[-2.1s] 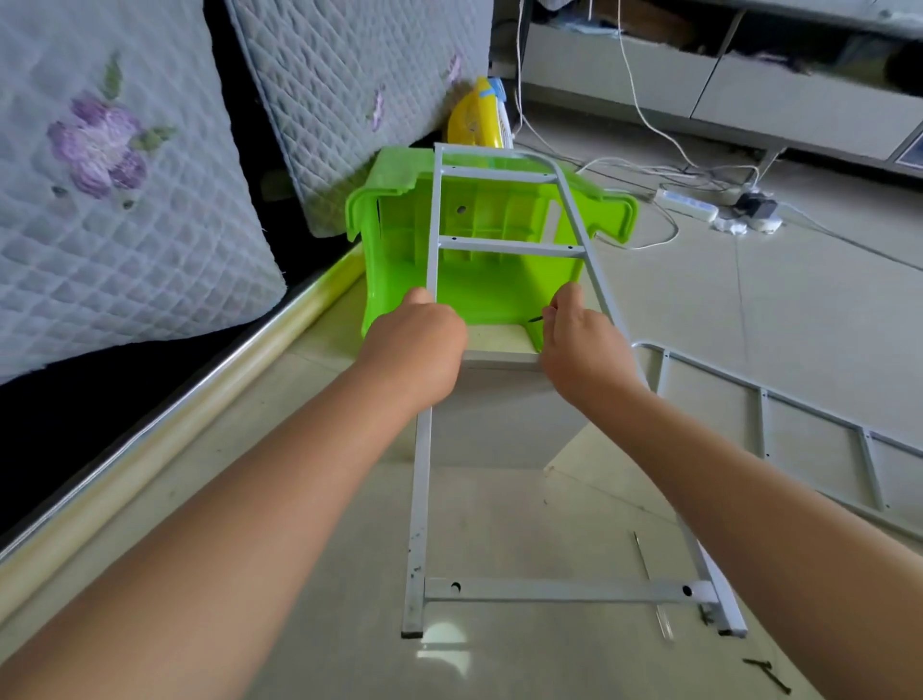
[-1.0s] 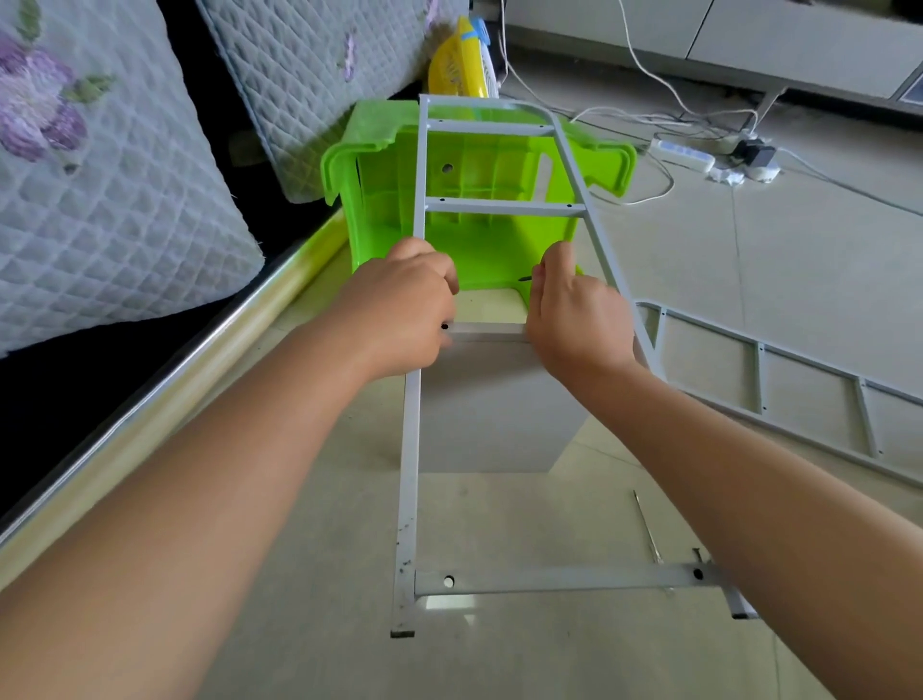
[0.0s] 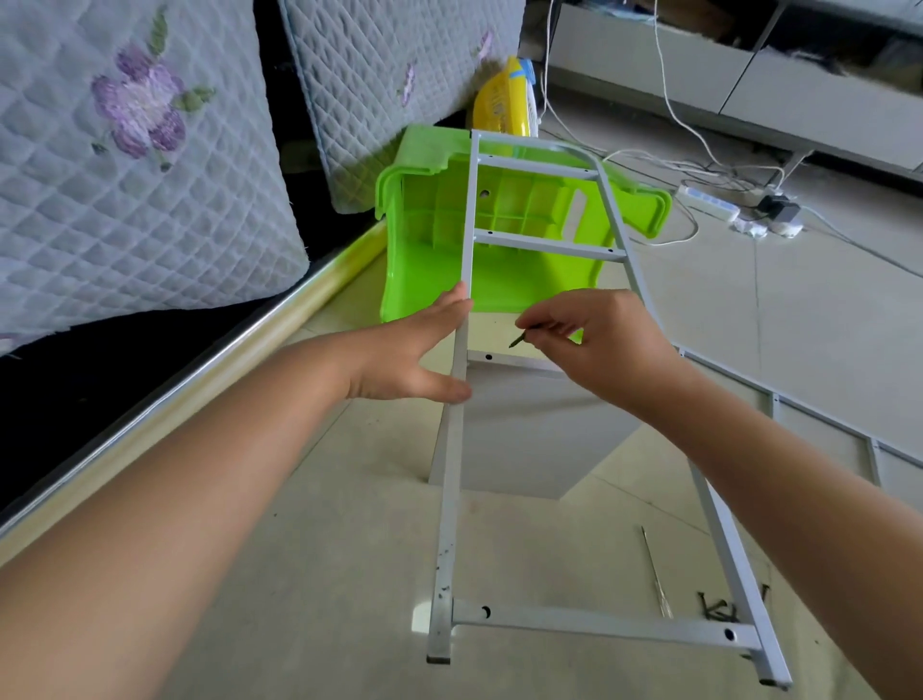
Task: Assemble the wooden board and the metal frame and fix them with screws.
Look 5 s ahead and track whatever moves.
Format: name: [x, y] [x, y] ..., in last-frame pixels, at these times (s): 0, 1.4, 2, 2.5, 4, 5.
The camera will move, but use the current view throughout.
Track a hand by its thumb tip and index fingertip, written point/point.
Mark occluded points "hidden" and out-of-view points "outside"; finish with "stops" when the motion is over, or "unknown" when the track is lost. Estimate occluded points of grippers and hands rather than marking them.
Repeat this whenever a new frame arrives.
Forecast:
black screw: [519, 339] [488, 343] stops
clear-handled screwdriver: [656, 576] [656, 576] [656, 576] [656, 576] [656, 576] [718, 449]
left hand: [469, 394]/[476, 294] [474, 387]/[478, 286] [478, 386]/[477, 284] [478, 388]/[479, 283] [492, 389]/[490, 278] [694, 397]/[674, 331]
right hand: [529, 323]/[508, 314] [490, 331]/[479, 336] [462, 329]/[493, 334] [489, 326]/[476, 328] [627, 350]/[616, 353] [711, 463]/[707, 474]

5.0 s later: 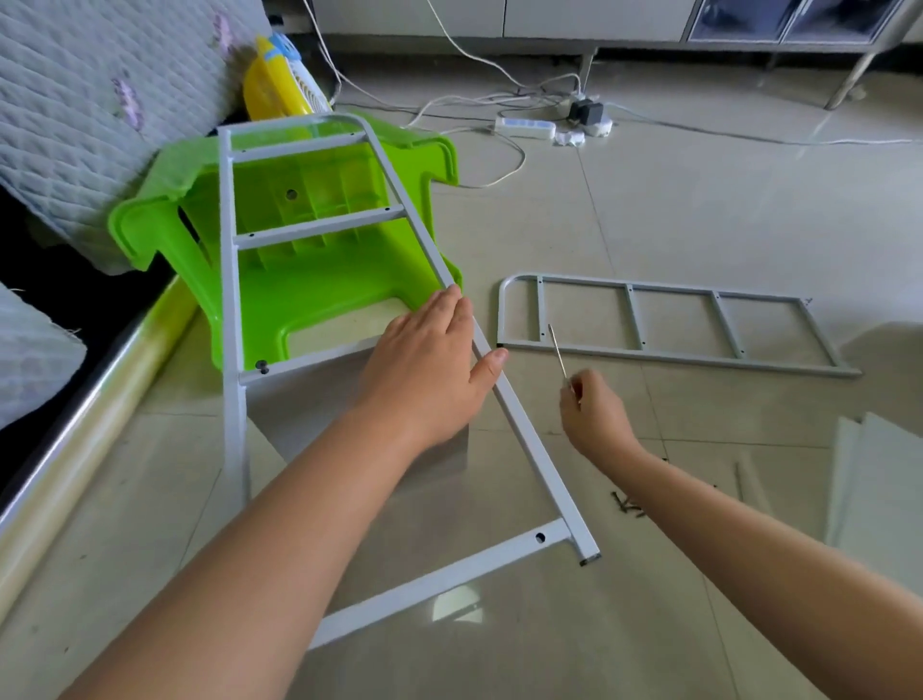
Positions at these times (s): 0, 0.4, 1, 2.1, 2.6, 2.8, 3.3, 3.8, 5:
clear-handled screwdriver: [564, 368] [409, 264] [142, 269] [109, 283] [88, 281] [128, 273] [152, 264] [119, 286] [182, 295]
left hand: [498, 339]/[467, 280] [339, 336]/[304, 299] [269, 384]/[257, 307] [272, 384]/[253, 306] [270, 389]/[248, 303] [270, 393]/[248, 302] [270, 396]/[250, 302] stops
right hand: [568, 382]/[568, 392] [427, 268]/[441, 262] [255, 179]/[304, 247] [178, 265]/[224, 272] [192, 266]/[186, 249] [189, 237]/[191, 247] [221, 229]/[242, 241] [155, 244]/[226, 233] [219, 267]/[261, 249]

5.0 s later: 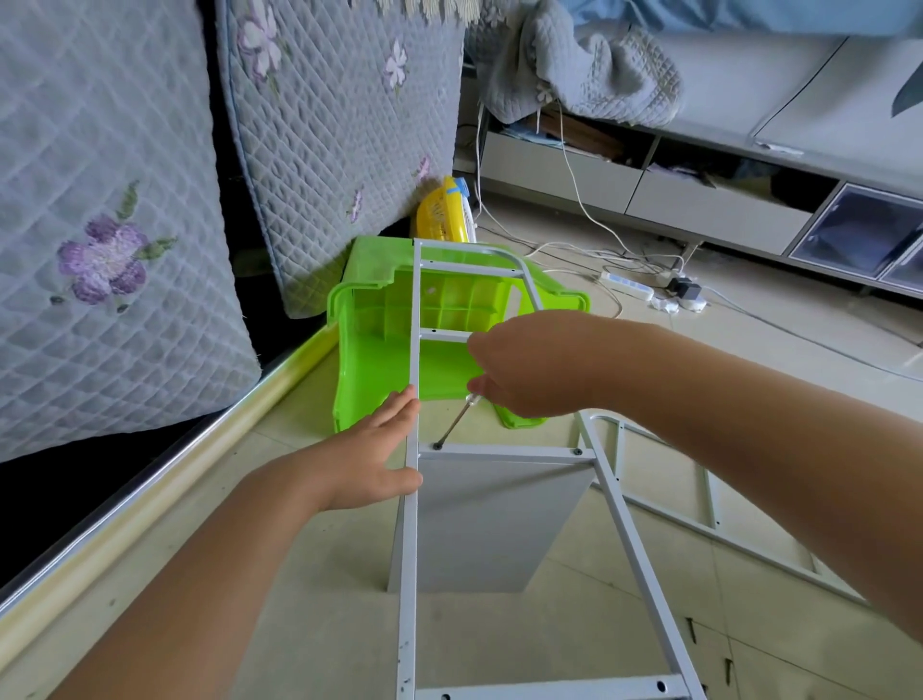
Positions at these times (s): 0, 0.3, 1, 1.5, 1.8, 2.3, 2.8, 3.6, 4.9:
clear-handled screwdriver: [472, 398] [456, 397] [449, 397] [471, 405] [468, 395] [473, 398] [462, 386] [464, 396] [462, 399]
right hand: [463, 372]/[481, 362] [436, 366]/[455, 364] [432, 363]/[456, 367] [470, 377]/[498, 389] [464, 363]/[487, 372] [464, 366]/[497, 386] [442, 355]/[482, 372] [452, 360]/[469, 364] [461, 370]/[459, 370]

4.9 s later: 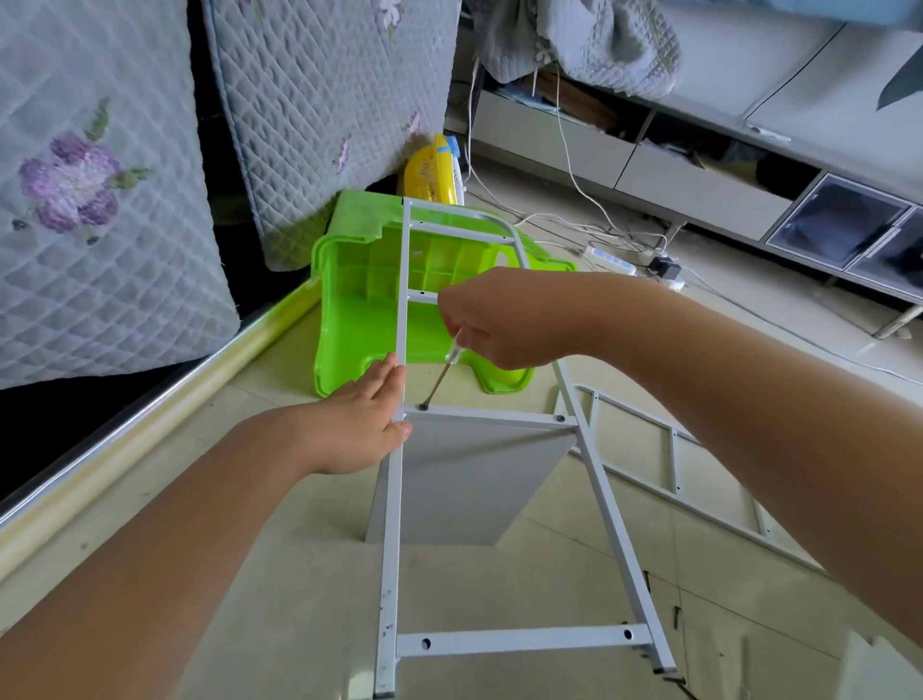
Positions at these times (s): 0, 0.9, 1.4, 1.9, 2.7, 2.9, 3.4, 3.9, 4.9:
right hand: [454, 325]/[451, 326] [441, 312]/[471, 331] [465, 331]/[472, 345] [462, 342]/[486, 376] [471, 321]/[488, 353] [455, 337]/[473, 345] [428, 326]/[470, 336] [443, 334]/[454, 329] [450, 314]/[456, 322]

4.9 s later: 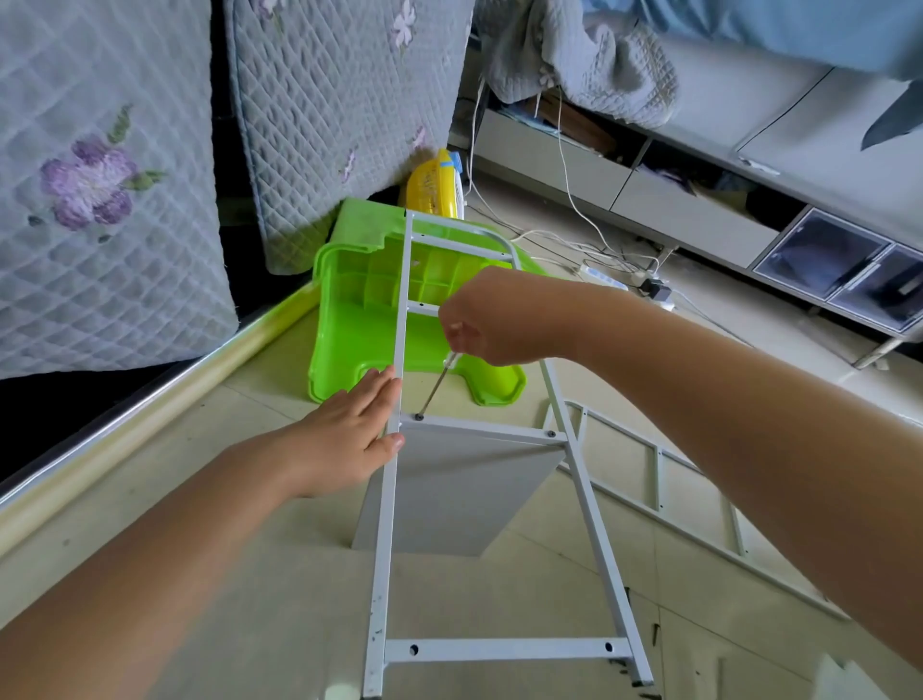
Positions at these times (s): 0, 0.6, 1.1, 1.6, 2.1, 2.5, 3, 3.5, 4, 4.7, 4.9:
white ladder-shaped metal frame: [482, 427] [482, 431] [483, 427] [498, 434] [504, 433] [494, 426] [488, 442] [413, 415] [450, 406] [501, 464] [507, 480]
white wooden board: [453, 489] [453, 489] [453, 489] [453, 489] [453, 489] [453, 489] [453, 489] [445, 492] [545, 445] [567, 477] [586, 486]
black screw: [418, 416] [418, 421] [420, 418] [441, 427] [461, 436] [461, 436] [461, 436] [403, 430] hidden hidden hidden
clear-handled screwdriver: [450, 362] [456, 371] [456, 379] [658, 409] [579, 596] [567, 623] stops
left hand: [404, 429]/[401, 368] [402, 432]/[397, 370] [400, 426]/[397, 367] [518, 442]/[484, 396] [589, 451]/[559, 374] [563, 443]/[562, 408] [571, 470]/[573, 466] [545, 457]/[536, 444] [439, 415]/[450, 390] [460, 478]/[440, 471] [462, 480]/[441, 481]
right hand: [450, 328]/[454, 335] [462, 344]/[471, 354] [463, 331]/[493, 357] [681, 421]/[668, 437] [598, 615]/[590, 606] [580, 650]/[573, 642] [529, 587]/[538, 555] [501, 519]/[501, 531] [642, 448]/[641, 451] [688, 460]/[684, 458] [695, 458]/[704, 465]

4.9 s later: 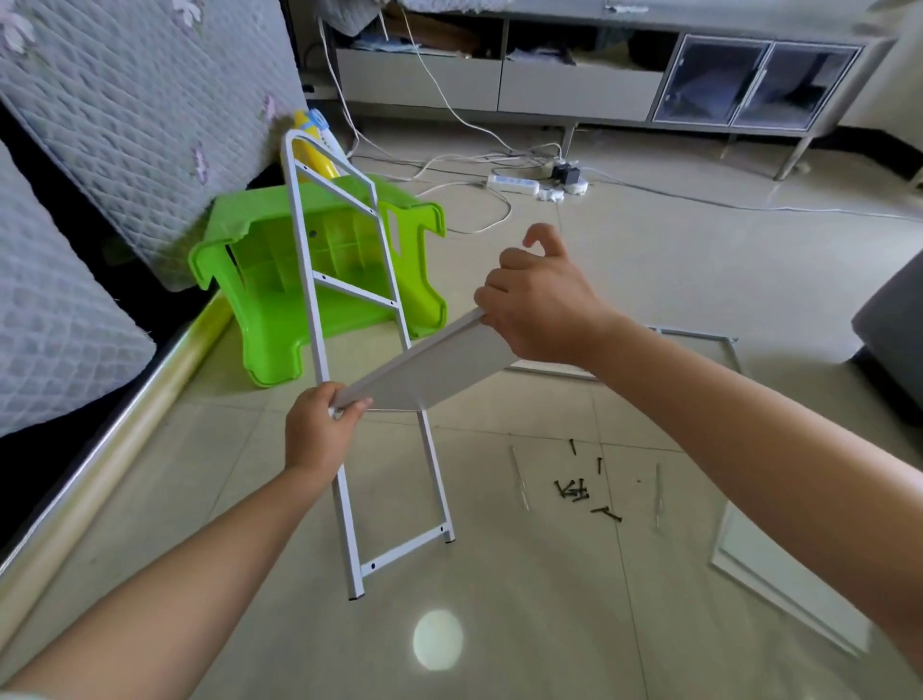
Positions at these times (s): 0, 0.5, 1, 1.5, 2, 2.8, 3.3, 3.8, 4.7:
white ladder-shaped metal frame: [372, 382] [355, 343] [314, 384] [369, 412] [368, 417] [374, 435] stops
white wooden board: [437, 365] [454, 270] [415, 270] [437, 297] [416, 348] [368, 387] [363, 376] [354, 357] [354, 357]
left hand: [365, 399]/[350, 406] [358, 296]/[325, 311] [287, 356]/[259, 347] [311, 372]/[300, 363] [347, 394]/[334, 402] [321, 405]/[305, 409] [314, 341]/[266, 318] [387, 337]/[395, 323] [490, 466]/[469, 433]
right hand: [504, 313]/[507, 316] [499, 152]/[500, 155] [432, 120]/[426, 124] [414, 136]/[404, 143] [409, 328]/[398, 318] [428, 339]/[424, 324] [410, 331]/[402, 288] [495, 343]/[491, 319] [558, 387]/[561, 362]

